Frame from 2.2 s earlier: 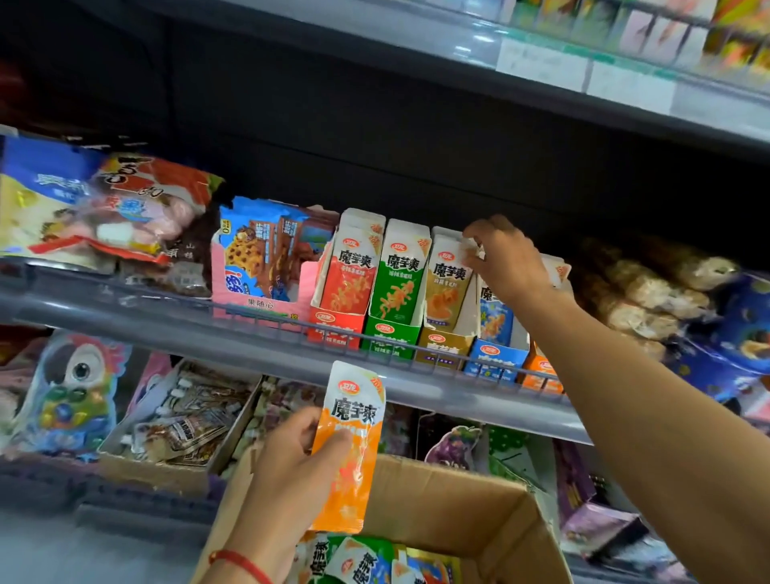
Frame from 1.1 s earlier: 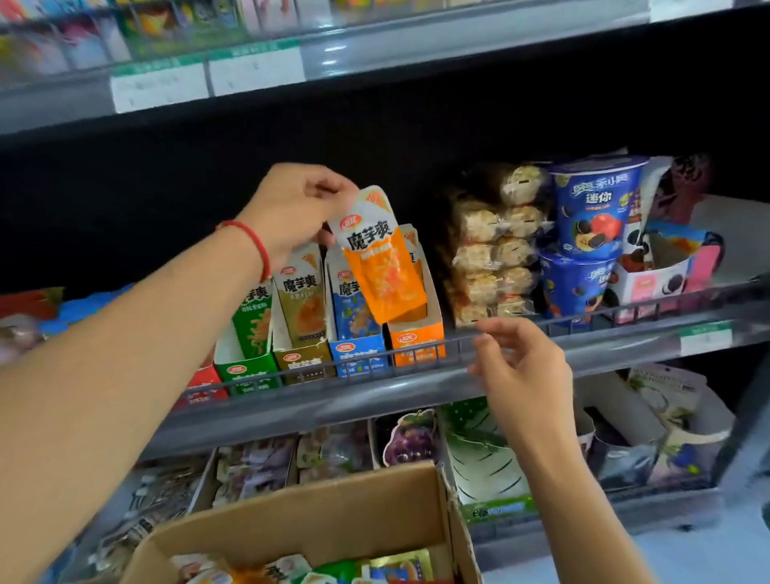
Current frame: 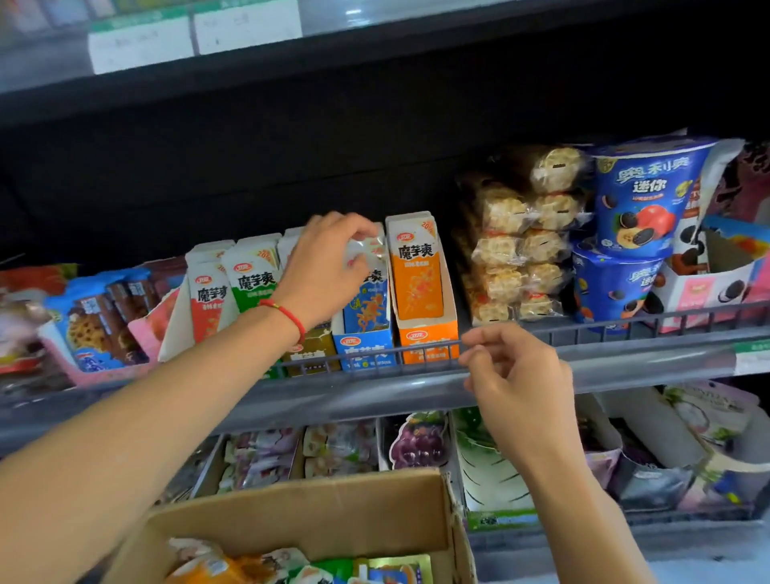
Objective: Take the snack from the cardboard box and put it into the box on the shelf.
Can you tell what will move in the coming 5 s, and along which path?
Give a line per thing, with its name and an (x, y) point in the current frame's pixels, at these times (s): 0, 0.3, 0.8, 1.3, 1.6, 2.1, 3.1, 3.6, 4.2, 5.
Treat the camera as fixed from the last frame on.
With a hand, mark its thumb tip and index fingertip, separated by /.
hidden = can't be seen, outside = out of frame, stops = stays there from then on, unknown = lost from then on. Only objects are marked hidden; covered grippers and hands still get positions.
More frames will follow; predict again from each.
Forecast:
blue snack packet: hidden outside outside (263, 554) (230, 528) (209, 519) (79, 455) (157, 444) (358, 257) (351, 290)
red snack packet: hidden hidden hidden outside outside (286, 537) (204, 307) stops
left hand: (364, 255)/(376, 233) (280, 521)/(301, 523) (243, 570)/(271, 542) (240, 538)/(255, 512) (273, 574)/(269, 512) (237, 545)/(234, 509) (83, 442)/(86, 439) (138, 439)/(153, 431) (194, 471)/(190, 444) (221, 507)/(224, 487)
right hand: (476, 347)/(463, 340) (387, 410)/(373, 414) outside (316, 533)/(326, 554) (270, 509)/(250, 533) (296, 478)/(307, 463) (206, 270)/(213, 264) (173, 388)/(184, 384) (361, 216)/(369, 211) (346, 275)/(332, 260)

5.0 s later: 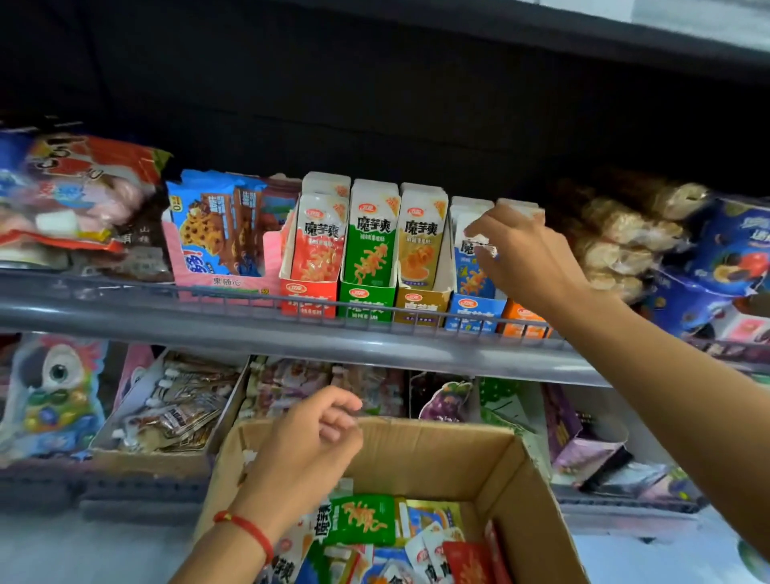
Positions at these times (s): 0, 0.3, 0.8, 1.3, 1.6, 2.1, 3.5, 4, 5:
gold snack packet: hidden hidden hidden (349, 531) (393, 482) (355, 437) (350, 412) (340, 399) (284, 385)
blue snack packet: hidden hidden hidden (368, 572) (420, 498) (448, 446) (474, 263) stops
red snack packet: hidden hidden hidden hidden (417, 487) (387, 427) (394, 386) (398, 392) (353, 343)
left hand: (362, 424)/(368, 407) (356, 469)/(368, 443) (339, 506)/(353, 471) (334, 486)/(343, 452) (404, 500)/(381, 438) (367, 453)/(358, 422) (361, 415)/(359, 389) (350, 409)/(347, 379) (299, 394)/(291, 361)
right hand: (485, 242)/(471, 225) (459, 305)/(444, 297) (363, 534)/(365, 512) (365, 508)/(364, 498) (432, 447)/(421, 446) (492, 413)/(488, 417) (472, 227)/(465, 218) (410, 366)/(408, 348) (387, 293)/(387, 298)

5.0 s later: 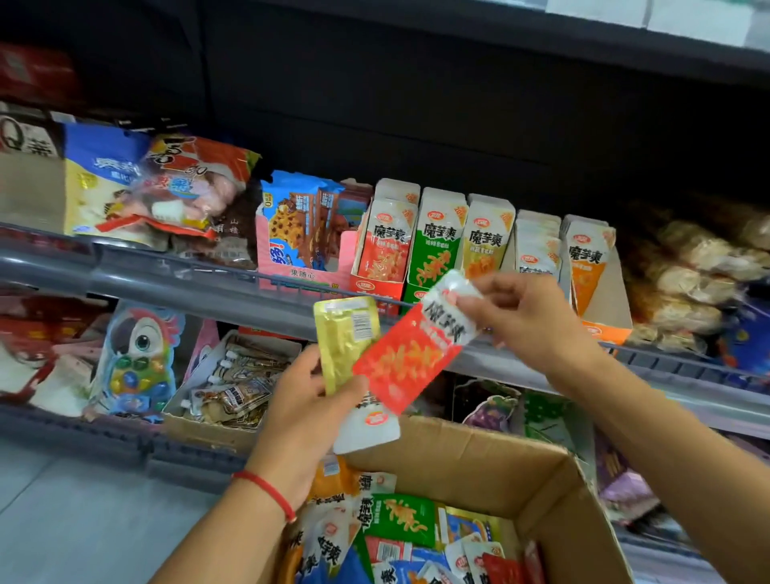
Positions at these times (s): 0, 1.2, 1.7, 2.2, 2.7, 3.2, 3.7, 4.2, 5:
gold snack packet: (355, 373) (354, 356) (413, 376) (512, 218) (485, 252) stops
red snack packet: (420, 342) (385, 251) stops
blue snack packet: hidden hidden hidden hidden hidden (411, 579) (422, 527) (432, 477) (426, 443)
left hand: (367, 383)/(363, 352) (359, 356)/(322, 316) (394, 365)/(383, 338) (376, 378)/(366, 346) (378, 380)/(372, 350) (380, 456)/(386, 436) (367, 437)/(375, 423) (419, 466)/(402, 421) (430, 437)/(420, 407)
right hand: (460, 297)/(459, 302) (371, 344)/(368, 307) (441, 382)/(425, 363) (532, 191)/(536, 185) (499, 220)/(505, 199) (419, 485)/(419, 485) (357, 562)/(376, 491) (455, 476)/(452, 462) (467, 476)/(465, 477)

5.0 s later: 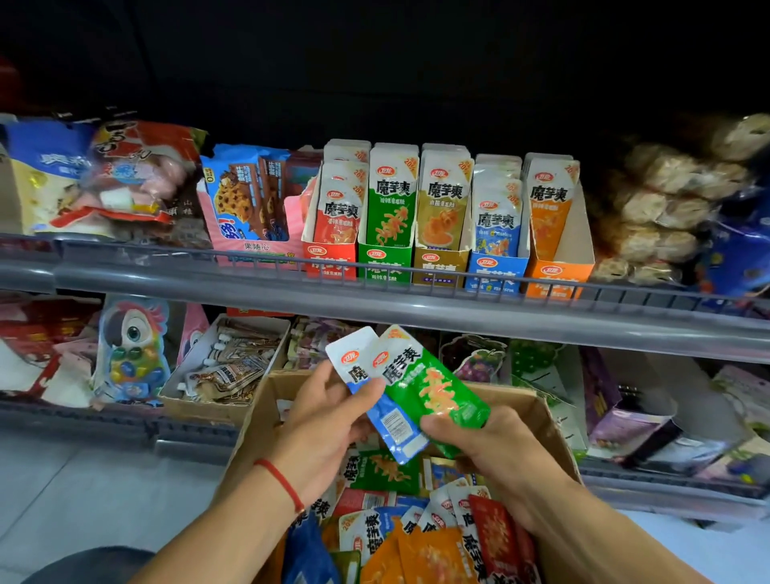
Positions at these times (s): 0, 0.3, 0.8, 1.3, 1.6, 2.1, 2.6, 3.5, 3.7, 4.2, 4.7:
blue snack packet: (378, 395) (355, 419) (317, 357) (317, 344) (324, 339) (322, 312) (529, 175) (498, 225) stops
green snack packet: (430, 390) (390, 392) (421, 261) (393, 203) stops
pair of orange snack packets: (427, 559) (427, 559) (427, 559) (427, 559) (427, 559) (427, 559) (427, 559) (427, 559) (427, 559) (442, 565) (448, 551)
left hand: (384, 389)/(376, 362) (383, 390)/(361, 349) (326, 344)/(311, 333) (315, 322)/(309, 318) (316, 313)/(314, 312) (331, 319)/(329, 294) (372, 353)/(366, 295) (369, 367)/(373, 324) (381, 424)/(395, 392) (426, 573)/(400, 552) (426, 529)/(425, 526)
right hand: (421, 423)/(425, 425) (425, 389)/(441, 366) (440, 230)/(443, 219) (393, 172)/(404, 157) (398, 176)/(403, 148) (323, 263)/(332, 301) (556, 137)/(557, 130) (496, 200)/(504, 168) (462, 274)/(459, 268) (453, 444)/(447, 431) (462, 440)/(454, 430)

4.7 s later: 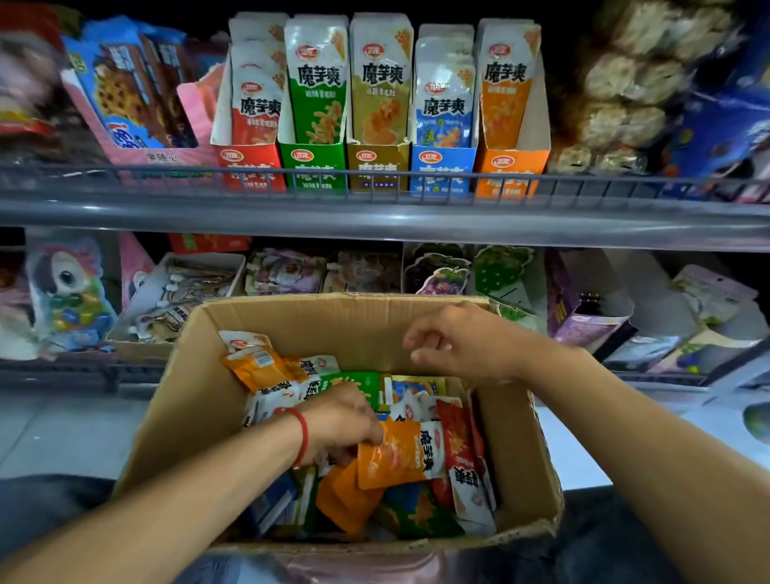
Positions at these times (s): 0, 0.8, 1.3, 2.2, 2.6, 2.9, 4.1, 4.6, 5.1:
pair of orange snack packets: (397, 454) (380, 344) (390, 350) (380, 297) (404, 264) (447, 204) (511, 94) (511, 109) (510, 112)
left hand: (380, 437)/(378, 435) (348, 387)/(358, 321) (380, 377)/(381, 307) (333, 246)/(338, 242) (351, 208)/(357, 214) (398, 137)/(404, 145) (507, 35)/(499, 28) (504, 108)/(522, 10) (499, 97)/(498, 56)
right hand: (409, 351)/(403, 342) (393, 296)/(414, 281) (379, 291)/(413, 306) (413, 309)/(405, 301) (438, 290)/(430, 266) (485, 249)/(480, 225) (577, 196)/(583, 172) (580, 198)/(582, 173) (578, 202)/(576, 178)

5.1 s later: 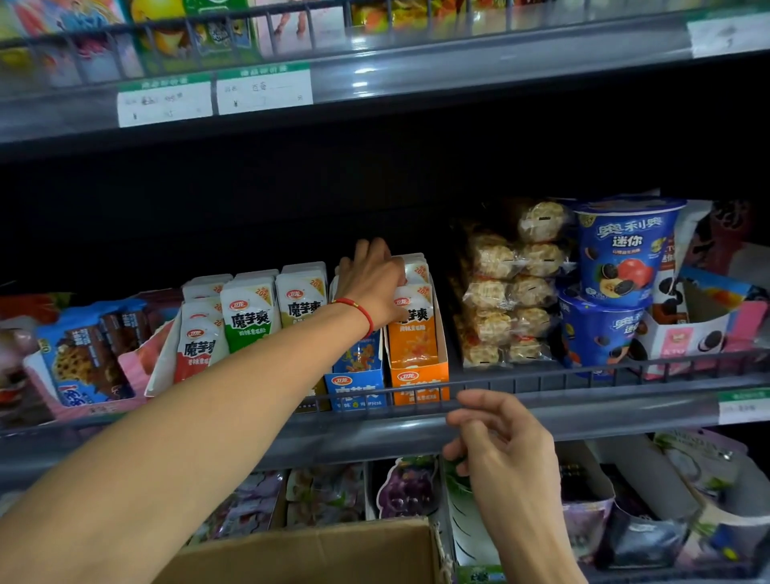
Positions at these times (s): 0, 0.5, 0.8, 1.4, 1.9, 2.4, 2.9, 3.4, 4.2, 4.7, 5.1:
pair of orange snack packets: (414, 325) (410, 322) (412, 322) (407, 310) stops
green snack packet: outside outside outside outside outside outside outside outside (240, 537) (214, 522) (158, 516)
gold snack packet: hidden hidden hidden hidden hidden outside hidden hidden outside outside (241, 445)
left hand: (406, 311)/(398, 281) (406, 302)/(405, 281) (407, 301)/(408, 279) (397, 275)/(399, 269) (391, 282)/(395, 276) (297, 437)/(317, 432) outside outside/(221, 580) (214, 583)/(226, 571) (216, 576)/(201, 546) (166, 530)/(151, 517)
right hand: (470, 422)/(457, 403) (465, 421)/(453, 402) (463, 421)/(452, 402) (459, 419)/(450, 402) (456, 421)/(447, 402) (362, 498)/(347, 492) outside outside (327, 571)/(316, 570) (246, 567)/(262, 496) (274, 389)/(279, 399)

